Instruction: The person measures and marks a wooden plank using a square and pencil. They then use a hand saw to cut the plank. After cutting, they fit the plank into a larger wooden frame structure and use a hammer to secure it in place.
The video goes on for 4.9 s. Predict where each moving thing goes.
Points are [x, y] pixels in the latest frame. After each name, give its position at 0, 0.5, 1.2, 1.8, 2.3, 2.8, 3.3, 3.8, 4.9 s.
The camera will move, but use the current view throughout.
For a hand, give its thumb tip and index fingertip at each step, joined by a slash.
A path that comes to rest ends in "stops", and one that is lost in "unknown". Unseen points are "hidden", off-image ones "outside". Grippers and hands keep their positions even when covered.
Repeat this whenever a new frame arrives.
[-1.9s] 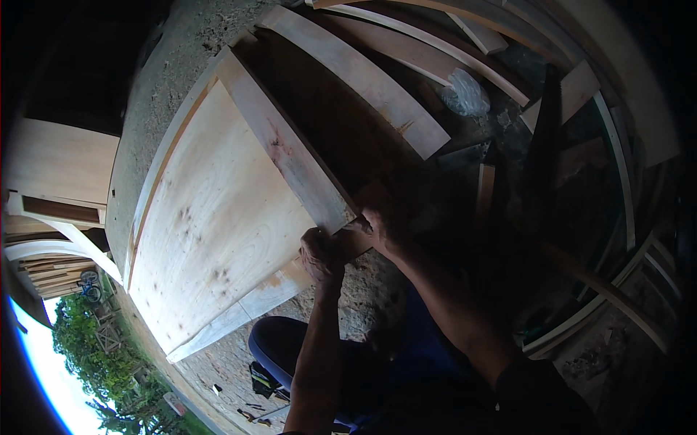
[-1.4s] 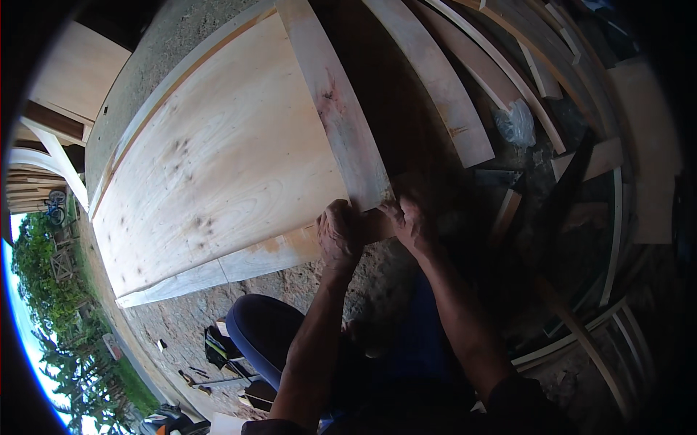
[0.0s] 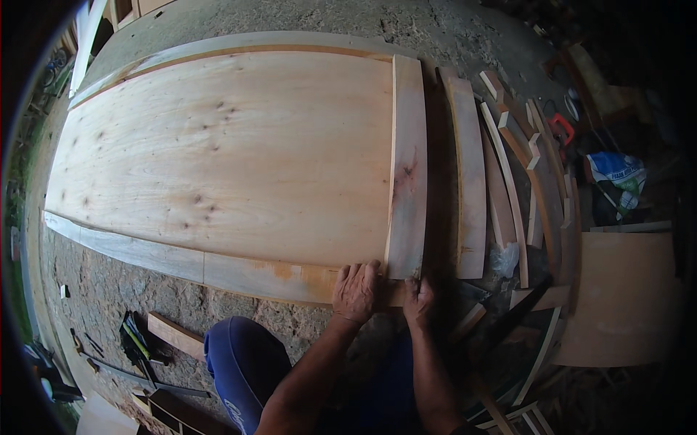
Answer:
wooden plank with red stain: [408, 174] [414, 172] [395, 174] [372, 166] [372, 164] [399, 168] [404, 162] [433, 194] [289, 262]
left hand: [377, 280]/[378, 265] [379, 282]/[381, 270] [370, 282]/[359, 265] [347, 282]/[337, 264] [347, 282]/[335, 264] [360, 281]/[350, 262] [372, 275]/[369, 258] [437, 232]/[436, 196] [243, 246]/[251, 239]
right hand: [410, 278]/[415, 271] [410, 279]/[420, 269] [354, 293]/[362, 270] [322, 297]/[322, 276] [327, 290]/[328, 273] [389, 248]/[407, 231] [391, 223]/[417, 214] [484, 298]/[481, 293] [387, 260]/[405, 254]

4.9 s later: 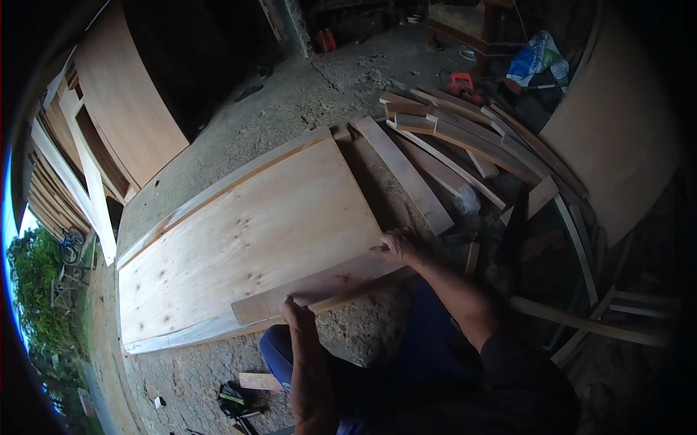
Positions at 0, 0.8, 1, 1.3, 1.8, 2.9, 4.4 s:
wooden plank with red stain: [316, 287] [320, 285] [325, 287] [324, 288] [327, 290] [339, 276] [345, 275]
hand saw: [512, 239] [500, 252] [509, 248] [531, 281] [464, 250] [440, 251] [430, 241]
left hand: [286, 292]/[291, 289] [403, 264]/[387, 233] [406, 263]/[392, 235] [410, 266]/[392, 240] [410, 272]/[394, 249] [396, 265]/[384, 254] [400, 265]/[386, 252]
right hand: [370, 255]/[383, 246] [482, 309]/[483, 297] [486, 293]/[491, 273] [517, 285]/[534, 267] [478, 313]/[489, 295] [430, 338]/[448, 306] [427, 317]/[438, 293]

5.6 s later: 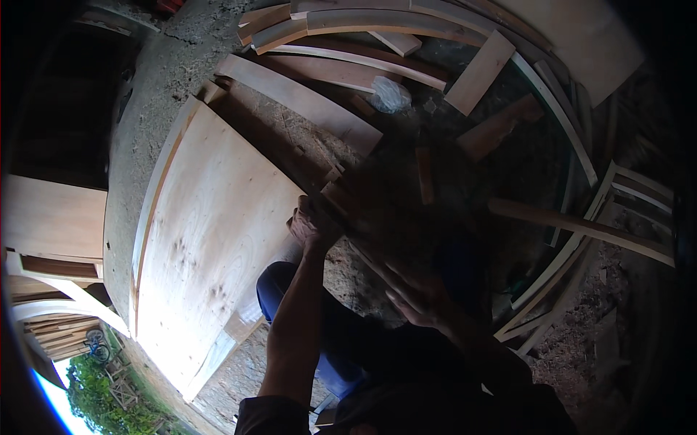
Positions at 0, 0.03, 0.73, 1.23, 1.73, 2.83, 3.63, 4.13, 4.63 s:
hand saw: [344, 226] [326, 209] [356, 251] [363, 256] [363, 255] [323, 207] [341, 228] [323, 209] [320, 209]
left hand: [329, 201]/[318, 204] [330, 200]/[319, 203] [321, 204]/[309, 205] [331, 211]/[311, 206] [325, 205]/[314, 208] [344, 213]/[323, 198] [339, 214]/[317, 201] [336, 203]/[319, 202] [338, 209]/[320, 200]
right hand: [396, 298]/[388, 273] [389, 287]/[380, 266] [419, 328]/[410, 299] [419, 329]/[410, 302] [424, 330]/[416, 305] [379, 267]/[369, 241] [390, 286]/[378, 259] [383, 270]/[375, 249] [377, 269]/[371, 240]

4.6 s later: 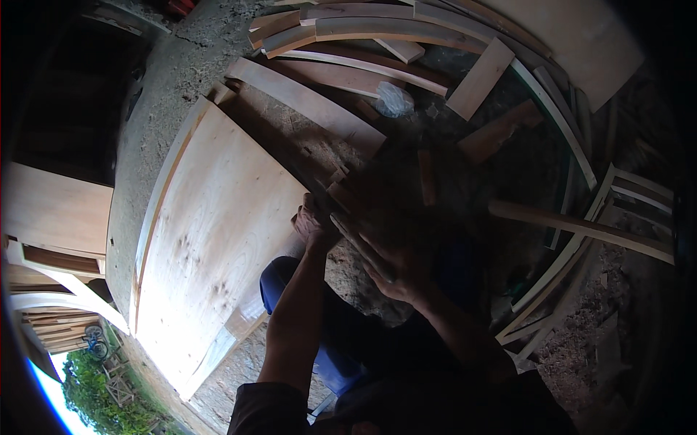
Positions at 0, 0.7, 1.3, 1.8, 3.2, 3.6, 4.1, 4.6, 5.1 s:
hand saw: [323, 207] [379, 262] [331, 211] [319, 202] [318, 201] [324, 203] [326, 205] [331, 208] [343, 220]
right hand: [377, 267]/[372, 237] [432, 329]/[419, 305] [384, 265]/[373, 247] [375, 262]/[366, 240] [372, 258]/[358, 233] [381, 265]/[372, 244] [383, 268]/[374, 239] [386, 273]/[379, 247] [392, 278]/[384, 254]

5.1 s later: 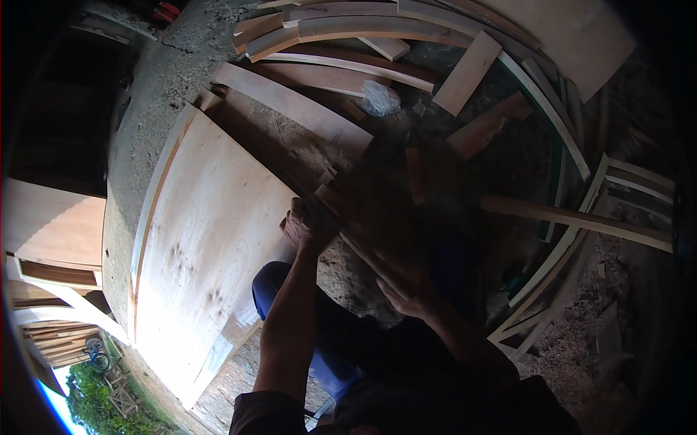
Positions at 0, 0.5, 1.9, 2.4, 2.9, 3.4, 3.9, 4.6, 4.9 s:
hand saw: [332, 223] [344, 241] [355, 249] [372, 265] [371, 265] [363, 258] [340, 239] [344, 233] [325, 209]
left hand: [333, 215]/[308, 203] [326, 216]/[308, 203] [318, 212]/[299, 208] [318, 211]/[298, 207] [317, 212]/[297, 209] [318, 217]/[299, 211] [318, 217]/[299, 211] [324, 217]/[306, 206] [332, 214]/[312, 202]
right hand: [385, 280]/[375, 256] [402, 307]/[390, 279] [414, 313]/[402, 286] [424, 325]/[408, 297] [422, 326]/[405, 293] [423, 323]/[409, 294] [399, 299]/[387, 275] [399, 292]/[389, 268] [377, 266]/[366, 242]

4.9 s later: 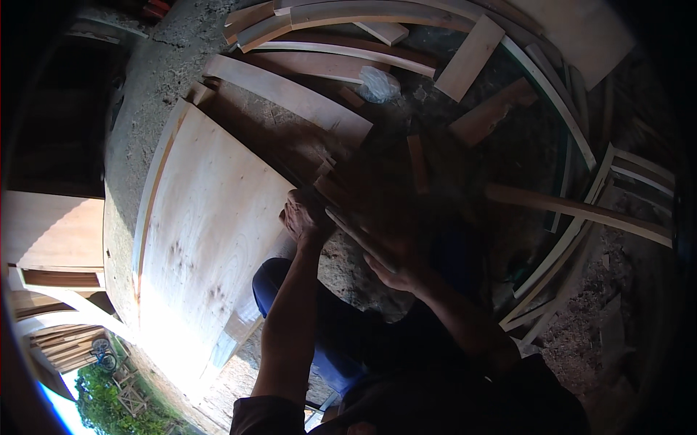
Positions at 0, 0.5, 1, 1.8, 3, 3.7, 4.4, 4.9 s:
wooden plank with red stain: [277, 249] [274, 251] [274, 251] [273, 254] [267, 255] [270, 253] [274, 259] [253, 193]
hand saw: [320, 203] [312, 202] [313, 202] [342, 226] [365, 247] [404, 158] stops
left hand: [329, 206]/[307, 196] [325, 208]/[302, 199] [324, 205]/[303, 199] [326, 207]/[300, 200] [317, 207]/[292, 203] [328, 209]/[291, 183] [344, 267]/[357, 236] [281, 238]/[244, 230]
right hand: [377, 260]/[365, 236] [369, 259]/[361, 240] [367, 253]/[354, 233] [397, 282]/[385, 266] [423, 308]/[412, 283] [443, 240]/[435, 229] [361, 265]/[346, 232] [323, 220]/[320, 201]

